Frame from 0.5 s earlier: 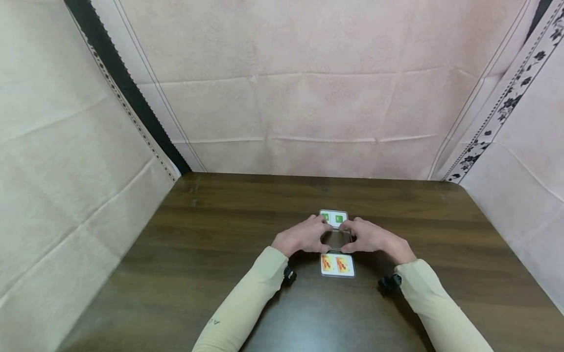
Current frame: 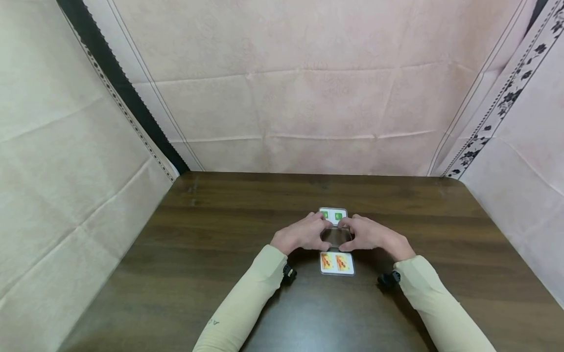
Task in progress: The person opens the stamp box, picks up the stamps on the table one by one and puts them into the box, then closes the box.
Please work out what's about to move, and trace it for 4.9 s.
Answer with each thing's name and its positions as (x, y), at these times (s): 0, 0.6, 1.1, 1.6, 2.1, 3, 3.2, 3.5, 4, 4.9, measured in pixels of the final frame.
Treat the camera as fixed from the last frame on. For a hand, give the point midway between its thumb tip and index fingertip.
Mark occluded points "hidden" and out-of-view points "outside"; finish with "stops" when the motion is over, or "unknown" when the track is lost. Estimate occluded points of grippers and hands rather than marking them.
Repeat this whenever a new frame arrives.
clear plastic stamp box lid: (336, 238) (335, 238) (336, 237) (335, 240) (335, 245) (336, 260) (336, 261) stops
left hand: (330, 239) (329, 238) (330, 241) (329, 242) (328, 248) (328, 258) (328, 260) stops
right hand: (337, 239) (336, 238) (336, 240) (336, 243) (337, 248) (337, 260) (337, 262) stops

